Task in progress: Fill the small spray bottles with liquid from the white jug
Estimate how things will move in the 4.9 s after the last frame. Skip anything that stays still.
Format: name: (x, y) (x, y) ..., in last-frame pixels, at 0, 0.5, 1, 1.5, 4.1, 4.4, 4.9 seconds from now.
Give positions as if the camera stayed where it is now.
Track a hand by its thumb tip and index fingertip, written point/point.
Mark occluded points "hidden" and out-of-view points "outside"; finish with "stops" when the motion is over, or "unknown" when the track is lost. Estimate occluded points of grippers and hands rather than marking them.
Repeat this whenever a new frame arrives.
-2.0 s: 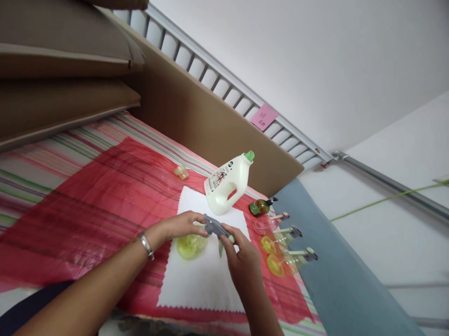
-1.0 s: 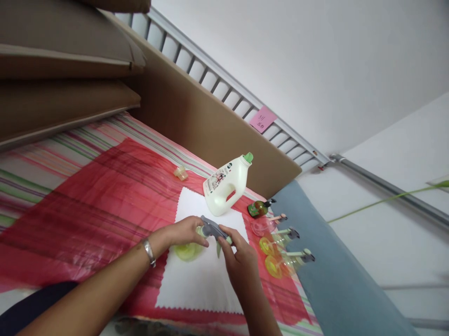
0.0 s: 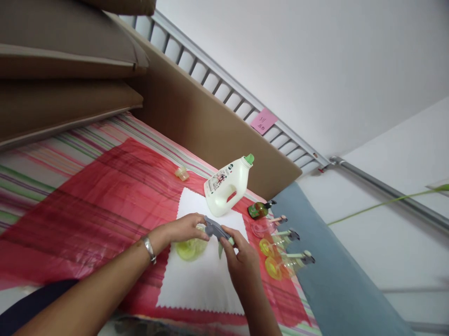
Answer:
yellow spray bottle with gray trigger head: (196, 243) (196, 244) (196, 243) (196, 239) (297, 293) (298, 297) (299, 297)
left hand: (210, 240)/(213, 234) (213, 244)/(210, 228) (212, 242)/(213, 230) (209, 232)/(211, 225) (174, 285)/(180, 268) (181, 293)/(185, 275) (181, 294)/(186, 276)
right hand: (225, 237)/(221, 229) (226, 238)/(222, 229) (224, 239)/(221, 229) (210, 247)/(212, 231) (292, 300)/(310, 295) (300, 316)/(300, 305) (279, 313)/(270, 296)

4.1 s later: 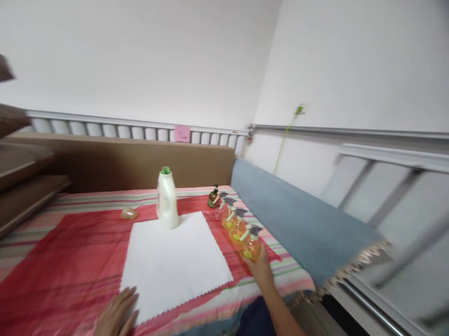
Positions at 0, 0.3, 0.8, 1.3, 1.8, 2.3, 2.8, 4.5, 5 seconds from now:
white cloth with zigzag edges: (174, 259) (174, 259) (174, 259) (178, 261) (182, 261) (192, 256) (181, 263) (180, 260) (177, 262)
left hand: (134, 315)/(138, 295) (136, 315)/(139, 298) (135, 315)/(139, 298) (125, 297)/(121, 285) (145, 266)/(145, 263) (174, 258)/(177, 256) (128, 291)/(125, 279) unknown
right hand: (247, 254)/(260, 240) (251, 262)/(256, 253) (221, 271)/(219, 264) (196, 260)/(193, 258) stops

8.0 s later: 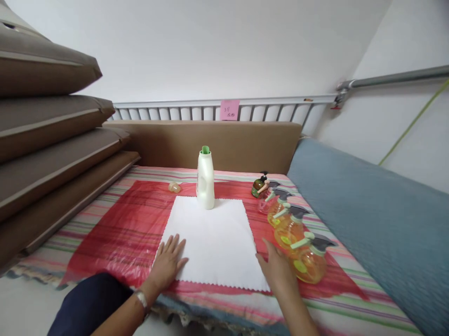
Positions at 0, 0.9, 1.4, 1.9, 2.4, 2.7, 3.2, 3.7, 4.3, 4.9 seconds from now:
left hand: (185, 257)/(185, 240) (187, 265)/(189, 247) (187, 266)/(189, 247) (183, 251)/(182, 236) (194, 237)/(190, 220) (191, 239)/(183, 216) (179, 243)/(173, 217) (178, 246)/(174, 218) (181, 246)/(174, 220) (181, 243)/(174, 217)

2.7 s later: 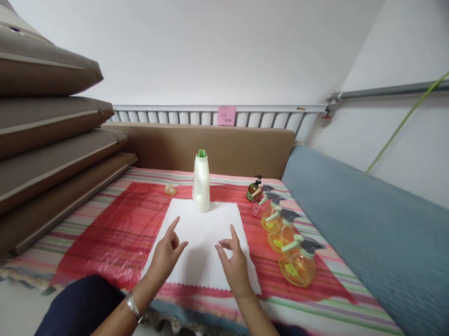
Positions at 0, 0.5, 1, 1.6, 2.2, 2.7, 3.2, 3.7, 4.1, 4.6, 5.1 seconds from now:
left hand: (184, 240)/(177, 218) (173, 244)/(168, 219) (171, 248)/(168, 220) (174, 248)/(169, 221) (174, 244)/(168, 219) (169, 252)/(168, 223) (173, 248)/(167, 222) (173, 251)/(166, 222) (166, 250)/(166, 222) (164, 254)/(167, 224) (167, 253)/(170, 222)
right hand: (220, 246)/(232, 226) (225, 250)/(232, 225) (225, 253)/(229, 226) (222, 249)/(232, 227) (226, 248)/(234, 226) (228, 256)/(231, 228) (222, 249)/(232, 228) (217, 248)/(232, 227) (226, 253)/(231, 227) stops

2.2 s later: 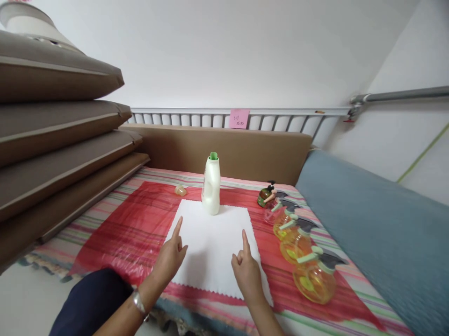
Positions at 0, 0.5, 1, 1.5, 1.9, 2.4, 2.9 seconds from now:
left hand: (184, 245)/(179, 219) (178, 253)/(179, 223) (182, 249)/(177, 222) (182, 252)/(177, 223) (176, 250)/(177, 222) stops
right hand: (236, 254)/(245, 231) (238, 262)/(242, 234) (232, 255)/(242, 233) (227, 253)/(243, 233) (236, 259)/(242, 232) stops

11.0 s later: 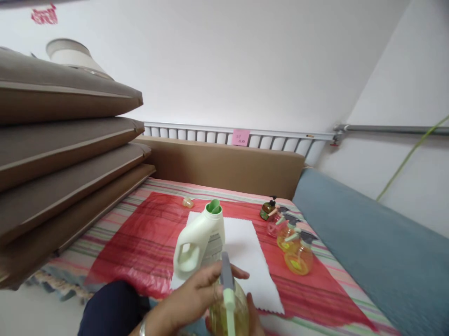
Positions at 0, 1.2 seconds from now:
yellow spray bottle with gray trigger head: (229, 306) (226, 286)
left hand: (233, 292)/(242, 277) (223, 265)/(225, 251)
right hand: (246, 288)/(224, 296) (247, 286)/(227, 277)

